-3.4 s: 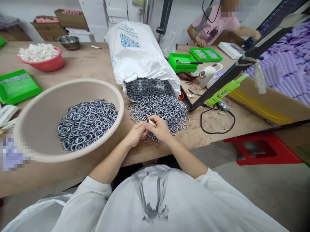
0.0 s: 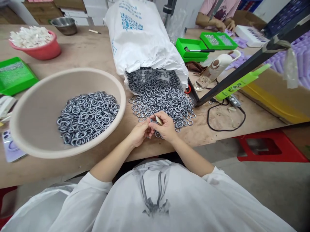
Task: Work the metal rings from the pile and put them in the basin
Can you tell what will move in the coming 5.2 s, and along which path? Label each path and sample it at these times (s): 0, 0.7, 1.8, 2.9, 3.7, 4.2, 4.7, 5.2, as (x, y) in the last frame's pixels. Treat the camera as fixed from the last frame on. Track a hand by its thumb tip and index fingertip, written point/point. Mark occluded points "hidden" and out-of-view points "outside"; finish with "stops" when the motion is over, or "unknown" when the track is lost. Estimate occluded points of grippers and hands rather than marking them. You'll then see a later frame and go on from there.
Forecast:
small cream-handled trimming knife: (158, 120) (154, 126) (155, 116) (152, 124) (154, 111) (153, 118) (153, 123) (155, 110)
handful of metal rings: (151, 123) (149, 126) (147, 122) (146, 126) (139, 122) (144, 127) (143, 127) (141, 127)
left hand: (152, 118)/(152, 127) (150, 118)/(148, 128) (151, 117)/(148, 121) (147, 118)/(147, 126) (139, 112)/(141, 116) (150, 119)/(147, 123) (148, 118)/(145, 123) (148, 118)/(145, 125)
right hand: (149, 124)/(150, 119) (150, 126)/(153, 130) (148, 114)/(151, 122) (148, 127)/(151, 131) (149, 113)/(150, 114) (145, 120)/(148, 118) (147, 125)/(149, 127) (151, 111)/(153, 114)

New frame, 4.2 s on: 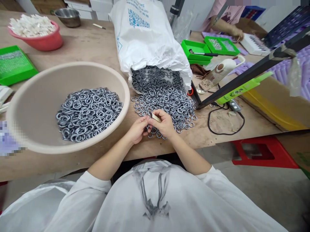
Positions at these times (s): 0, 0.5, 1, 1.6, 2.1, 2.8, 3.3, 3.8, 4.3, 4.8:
small cream-handled trimming knife: (156, 117) (156, 123) (158, 110) (156, 114) (154, 117) (153, 122) (158, 107) (153, 110) (155, 113) (155, 113)
handful of metal rings: (147, 126) (146, 126) (144, 126) (143, 122) (147, 126) (145, 125) (146, 126) (141, 123) (144, 122) (145, 124)
left hand: (153, 118)/(150, 122) (152, 117)/(148, 122) (152, 117)/(148, 124) (146, 113)/(147, 117) (153, 116)/(149, 122) (151, 115)/(147, 124) (153, 116)/(151, 125) (144, 111)/(145, 116) (148, 112)/(146, 119) (150, 115)/(147, 122)
right hand: (148, 120)/(150, 117) (149, 124)/(152, 126) (153, 110)/(155, 114) (147, 114)/(150, 120) (146, 118)/(148, 116) (150, 120)/(153, 126) (150, 109)/(152, 113) (150, 110)/(153, 109) (147, 113)/(147, 115) (150, 114)/(151, 120)

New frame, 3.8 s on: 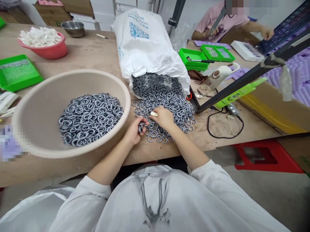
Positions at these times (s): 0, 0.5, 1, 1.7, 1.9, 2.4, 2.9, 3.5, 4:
small cream-handled trimming knife: (154, 114) (155, 117) (155, 117) (157, 108) (151, 108) (153, 116) (154, 121) (161, 107) (162, 101)
left hand: (144, 116)/(145, 121) (148, 117)/(146, 123) (150, 119)/(147, 127) (150, 120)/(151, 124) (148, 117)/(149, 118) (150, 117)/(147, 122) (150, 119)/(147, 125) (153, 122)/(153, 126) (147, 119)/(148, 121)
right hand: (150, 115)/(153, 113) (147, 117)/(148, 119) (150, 118)/(151, 124) (151, 110)/(154, 108) (150, 110)/(150, 107) (148, 116)/(148, 116) (150, 120)/(151, 124) (154, 107)/(157, 108) (157, 102)/(158, 100)

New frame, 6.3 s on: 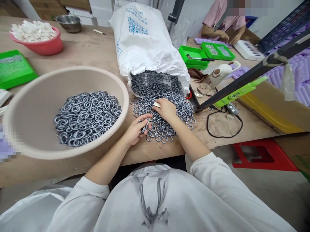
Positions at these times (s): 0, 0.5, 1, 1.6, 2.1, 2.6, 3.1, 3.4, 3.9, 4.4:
small cream-handled trimming knife: (156, 105) (156, 113) (156, 114) (153, 116) (153, 124) (159, 116) (159, 117) (160, 116) (160, 116) (156, 118)
left hand: (150, 120)/(151, 118) (143, 113)/(145, 120) (146, 117)/(144, 122) (149, 117)/(147, 123) (148, 118)/(145, 124) (150, 120)/(147, 125) (147, 117)/(147, 123) (148, 116)/(147, 123) (152, 121)/(148, 122) (153, 124)/(149, 122)
right hand: (154, 107)/(156, 104) (150, 115)/(155, 118) (151, 115)/(152, 117) (147, 117)/(148, 117) (147, 126)/(153, 130) (154, 117)/(159, 125) (151, 119)/(153, 119) (152, 119)/(153, 118) (153, 117)/(152, 116) (148, 120)/(150, 119)

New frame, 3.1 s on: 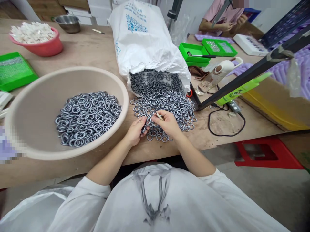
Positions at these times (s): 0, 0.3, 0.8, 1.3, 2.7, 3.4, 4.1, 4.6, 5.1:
small cream-handled trimming knife: (159, 116) (160, 115) (160, 115) (156, 118) (159, 114) (161, 119) (158, 122) (163, 122) (160, 123)
left hand: (147, 116)/(148, 123) (148, 116)/(147, 122) (152, 120)/(148, 122) (153, 123)/(149, 122) (152, 124)/(148, 123) (147, 116)/(148, 121) (150, 126)/(150, 122) (152, 122)/(154, 126) (153, 122)/(152, 126)
right hand: (151, 118)/(153, 119) (152, 118)/(153, 118) (153, 116)/(152, 115) (149, 119)/(150, 119) (157, 115)/(154, 117) (151, 123)/(152, 121) (151, 125)/(148, 122) (155, 123)/(151, 121) (151, 126)/(152, 123)

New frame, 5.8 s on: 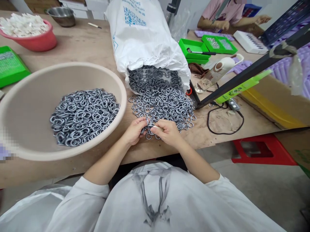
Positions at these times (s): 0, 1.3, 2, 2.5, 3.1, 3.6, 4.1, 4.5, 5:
small cream-handled trimming knife: (155, 128) (156, 125) (162, 125) (167, 136) (172, 139) (179, 133) (179, 122) (178, 127) (195, 116)
handful of metal rings: (146, 128) (147, 125) (154, 131) (158, 137) (162, 138) (167, 136) (158, 128) (158, 131) (92, 105)
left hand: (150, 122)/(149, 123) (155, 126)/(153, 129) (155, 128)/(153, 133) (159, 132)/(156, 140) (162, 132)/(156, 140) (167, 136)/(163, 143) (162, 125)/(157, 134) (162, 122)/(158, 129) (103, 106)/(96, 98)
right hand: (150, 130)/(153, 133) (148, 129)/(148, 123) (159, 129)/(156, 123) (163, 139)/(167, 141) (167, 143)/(177, 146) (170, 141)/(167, 130) (171, 124)/(169, 125) (169, 131)/(164, 127) (188, 112)/(183, 115)

